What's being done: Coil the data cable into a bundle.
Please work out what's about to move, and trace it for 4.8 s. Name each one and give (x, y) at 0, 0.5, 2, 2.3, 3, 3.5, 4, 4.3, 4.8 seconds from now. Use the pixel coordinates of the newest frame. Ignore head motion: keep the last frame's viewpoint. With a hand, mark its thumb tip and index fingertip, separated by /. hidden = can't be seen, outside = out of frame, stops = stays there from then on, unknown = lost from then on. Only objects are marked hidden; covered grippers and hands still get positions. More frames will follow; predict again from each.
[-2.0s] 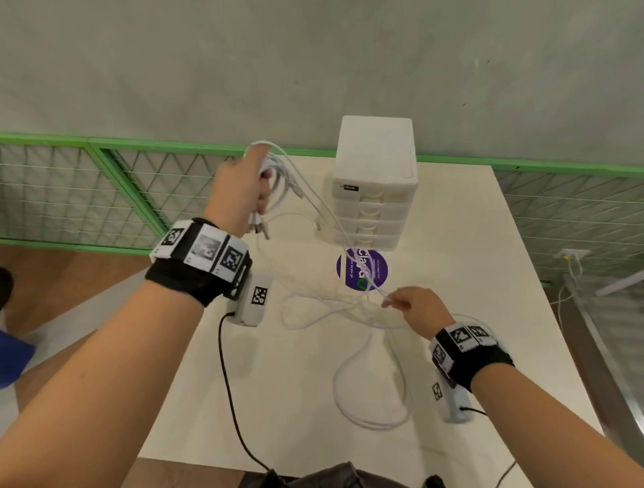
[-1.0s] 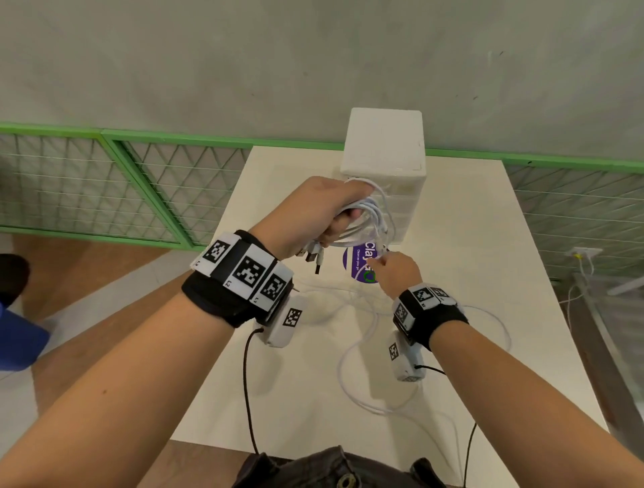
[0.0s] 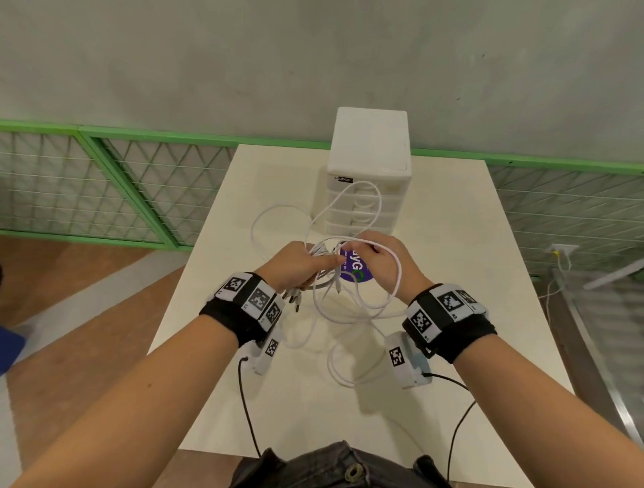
white data cable bundle: (337, 264) (290, 248) (330, 241) (291, 227) (311, 224) (342, 243) (315, 224) (325, 220) (316, 252)
left hand: (344, 256)/(320, 270) (283, 231)/(269, 248) (332, 226)/(312, 237) (295, 212)/(283, 230) (315, 214)/(298, 231) (365, 262)/(339, 240) (325, 221)/(306, 237) (331, 217)/(311, 231) (333, 234)/(309, 244)
right hand: (351, 243)/(344, 253) (452, 250)/(438, 250) (364, 246)/(353, 216) (363, 265)/(361, 242) (412, 244)/(414, 229) (381, 254)/(377, 242) (387, 241)/(375, 211) (346, 271)/(336, 263) (420, 264)/(411, 253)

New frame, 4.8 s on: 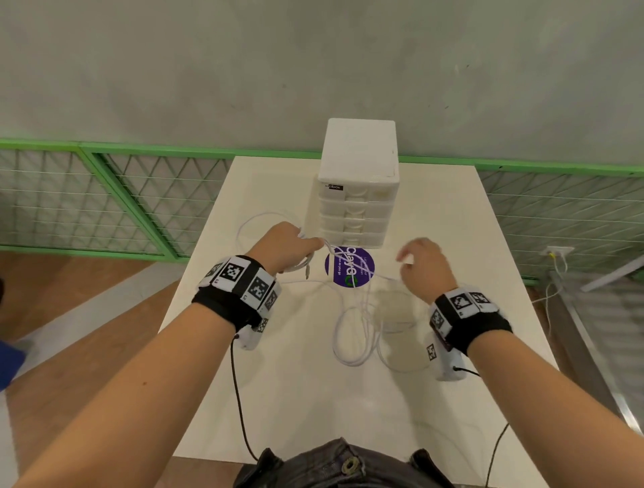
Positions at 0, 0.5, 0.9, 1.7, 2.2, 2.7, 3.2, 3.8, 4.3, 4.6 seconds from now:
white data cable bundle: (307, 257) (339, 245) (328, 213) (296, 211) (335, 241) (324, 258) (320, 218) (251, 168) (308, 230) (337, 256)
left hand: (322, 240)/(299, 250) (358, 241)/(347, 261) (321, 173)/(336, 195) (320, 219)/(312, 224) (352, 244)/(349, 245) (349, 266)/(344, 262) (308, 179)/(318, 208) (283, 163)/(280, 164) (332, 259)/(305, 250) (352, 229)/(334, 268)
right hand: (410, 267)/(401, 257) (352, 247)/(341, 250) (341, 275)/(336, 283) (327, 252)/(318, 253) (349, 217)/(338, 200) (336, 221)/(320, 228) (346, 250)/(340, 264) (328, 286)/(318, 280) (364, 236)/(358, 232) (369, 242)/(368, 237)

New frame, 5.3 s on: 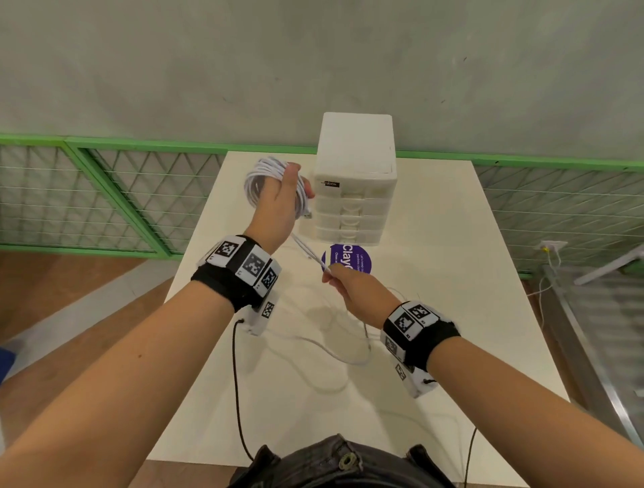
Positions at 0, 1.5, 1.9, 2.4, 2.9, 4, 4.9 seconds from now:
white data cable bundle: (274, 182) (299, 182) (268, 191) (317, 256) (327, 220) (323, 257) (330, 241)
left hand: (288, 163)/(303, 174) (306, 157)/(320, 168) (299, 213)/(283, 219) (337, 265)/(314, 280) (313, 172)/(335, 219) (345, 241)/(325, 275) (345, 230)/(326, 248)
right hand: (333, 282)/(326, 282) (337, 291)/(323, 281) (352, 292)/(333, 292) (359, 232)/(348, 230) (352, 261)/(342, 262) (359, 238)/(343, 232) (346, 213)/(326, 211)

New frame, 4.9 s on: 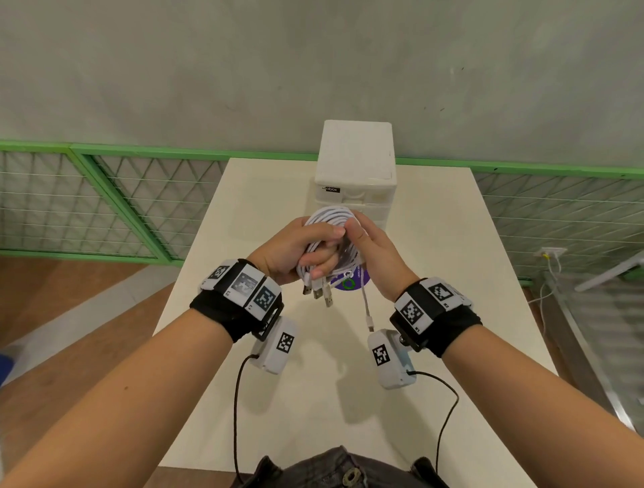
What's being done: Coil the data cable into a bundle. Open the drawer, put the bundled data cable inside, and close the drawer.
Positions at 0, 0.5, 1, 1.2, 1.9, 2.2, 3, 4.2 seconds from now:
white data cable bundle: (331, 244) (348, 236) (324, 203) (323, 194) (327, 214) (347, 238) (423, 210) (401, 222)
translucent plastic drawer: hidden hidden hidden hidden hidden hidden (354, 233) (349, 263)
left hand: (346, 233)/(327, 251) (349, 238)/(351, 203) (323, 185)/(325, 162) (319, 178)/(322, 154) (323, 209)/(320, 199) (358, 231)/(346, 213) (347, 233)/(348, 239) (352, 287)/(350, 289)
right hand: (347, 217)/(327, 215) (336, 216)/(336, 200) (353, 202)/(339, 189) (353, 193)/(334, 187) (351, 180)/(341, 192) (361, 199)/(356, 217) (404, 163)/(397, 154) (389, 179)/(385, 170)

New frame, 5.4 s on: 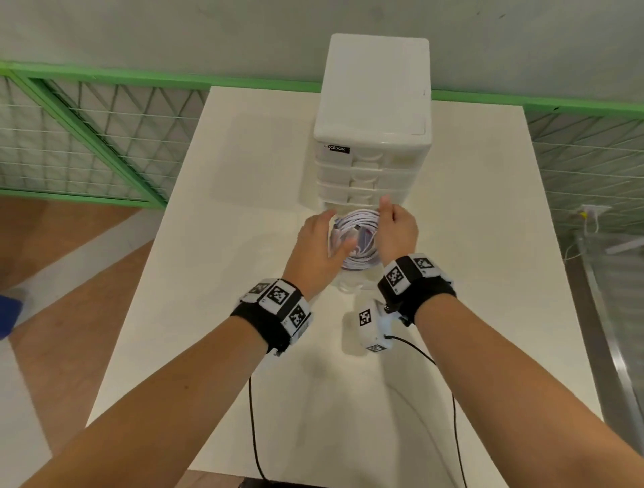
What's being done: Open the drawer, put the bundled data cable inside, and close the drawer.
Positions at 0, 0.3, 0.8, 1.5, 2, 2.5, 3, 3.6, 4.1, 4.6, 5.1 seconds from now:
white data cable bundle: (357, 239) (354, 242) (361, 242) (351, 243) (349, 233) (347, 226) (355, 227) (359, 219) stops
translucent plastic drawer: (356, 260) (356, 260) (356, 260) (352, 250) (352, 242) (349, 235) (352, 236) (352, 231) (352, 231) (349, 225) (355, 223)
left hand: (355, 239)/(337, 213) (365, 267)/(343, 214) (373, 268)/(349, 213) (318, 125)/(303, 131) (347, 120)/(326, 104) (346, 121)/(331, 102) stops
right hand: (387, 196)/(374, 219) (373, 202)/(365, 220) (376, 226)/(373, 212) (354, 289)/(359, 240) (351, 262)/(345, 225) (360, 254)/(343, 213) (353, 258)/(330, 233) (361, 251)/(335, 221) (359, 252)/(336, 220) (355, 246)/(334, 209) (372, 232)/(396, 228)

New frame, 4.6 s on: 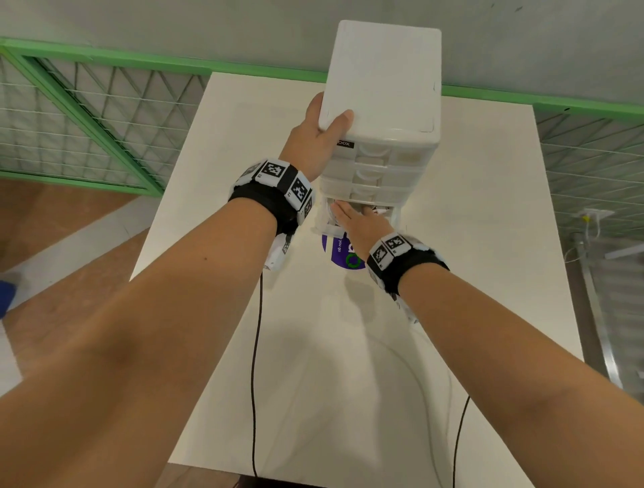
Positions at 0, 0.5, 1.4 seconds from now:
translucent plastic drawer: (350, 221) (356, 220) (359, 205)
right hand: (355, 243)/(335, 204) (373, 229)/(398, 226) (367, 206)/(398, 202)

